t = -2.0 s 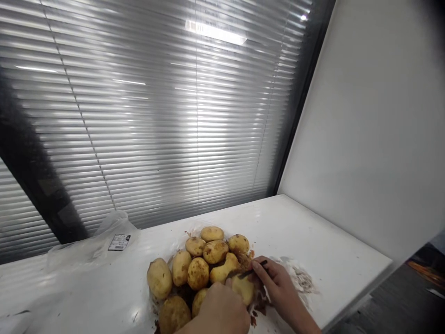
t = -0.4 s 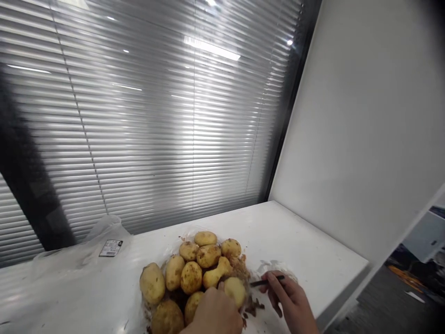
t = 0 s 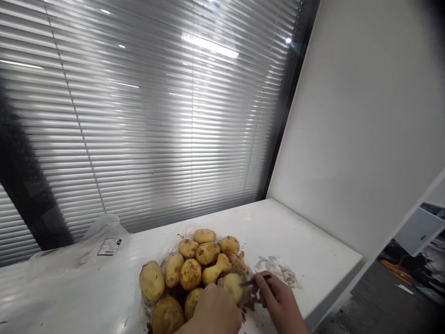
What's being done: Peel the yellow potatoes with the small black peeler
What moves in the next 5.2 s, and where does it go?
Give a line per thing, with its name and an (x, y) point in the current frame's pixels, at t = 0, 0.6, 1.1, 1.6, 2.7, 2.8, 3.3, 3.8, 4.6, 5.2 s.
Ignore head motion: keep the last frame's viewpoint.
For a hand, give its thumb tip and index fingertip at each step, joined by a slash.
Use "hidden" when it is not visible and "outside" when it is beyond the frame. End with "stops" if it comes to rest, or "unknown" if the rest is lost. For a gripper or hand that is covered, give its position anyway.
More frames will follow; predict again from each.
left hand: (235, 324)/(235, 321) outside/(233, 323) outside/(232, 324) outside/(233, 321) outside/(233, 322) outside/(233, 322) (236, 330)/(234, 319) (235, 317)/(233, 314) stops
right hand: (256, 275)/(254, 289) (260, 276)/(256, 289) (259, 274)/(254, 288) (257, 268)/(250, 283) (252, 270)/(246, 282) (251, 270)/(246, 284) (251, 267)/(248, 281) (247, 273)/(242, 284) stops

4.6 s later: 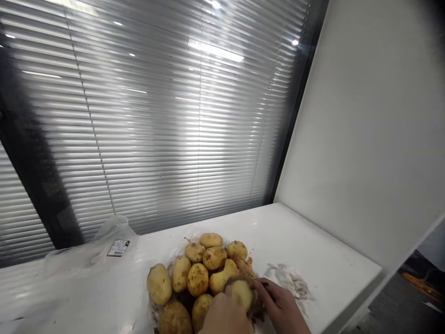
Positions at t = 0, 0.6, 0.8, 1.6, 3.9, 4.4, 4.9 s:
small black peeler: (257, 285) (258, 286) (259, 287) (259, 290) (260, 294) (265, 288) (261, 286)
right hand: (254, 280)/(249, 290) (256, 282)/(249, 291) (255, 281)/(249, 291) (262, 282)/(256, 297) (260, 286)/(257, 305) (261, 283)/(256, 301) (258, 281)/(251, 295)

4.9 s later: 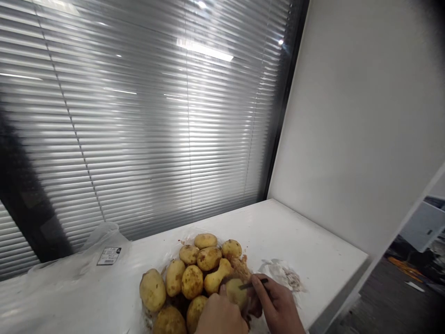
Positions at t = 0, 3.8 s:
small black peeler: (254, 284) (264, 292)
right hand: (251, 279)/(245, 294) (259, 288)/(254, 299)

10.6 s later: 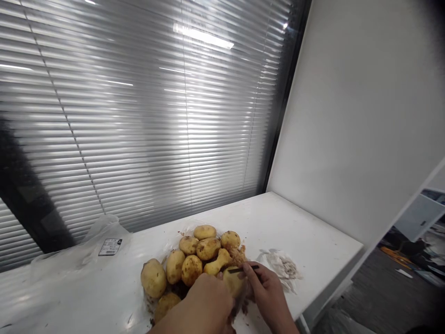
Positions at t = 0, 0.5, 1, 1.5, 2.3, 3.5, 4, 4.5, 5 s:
small black peeler: (244, 269) (267, 269) (277, 285) (255, 263) (238, 254) (236, 263) (237, 264) (236, 257) (236, 251)
left hand: outside/(230, 315) outside/(230, 318) (239, 332)/(239, 298) (228, 284)/(225, 280) (237, 301)/(227, 286) (237, 304)/(225, 293) stops
right hand: (245, 263)/(239, 275) (267, 267)/(261, 271) (281, 286)/(272, 289) (254, 261)/(252, 273) (234, 256)/(236, 271) (234, 257)/(238, 269) (234, 260)/(239, 271) (233, 258)/(238, 269) (232, 255)/(238, 266)

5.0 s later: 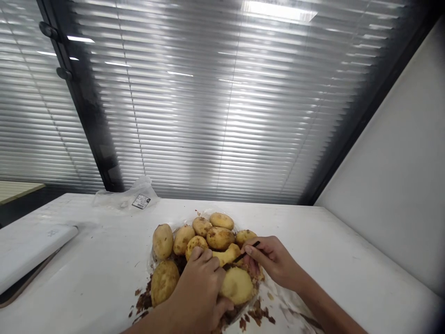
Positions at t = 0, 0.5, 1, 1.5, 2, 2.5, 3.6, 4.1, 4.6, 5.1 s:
small black peeler: (248, 251) (246, 257) (245, 263) (246, 256) (243, 254) (243, 254) (243, 263) (240, 267) (236, 275) (237, 276)
right hand: (242, 253)/(246, 269) (244, 257)/(246, 269) (244, 259)/(243, 269) (243, 259)/(241, 267) (242, 254)/(243, 265) (241, 259)/(243, 267) (241, 265)/(243, 279) (238, 265)/(241, 281) (234, 272)/(238, 286) (234, 273)/(236, 287)

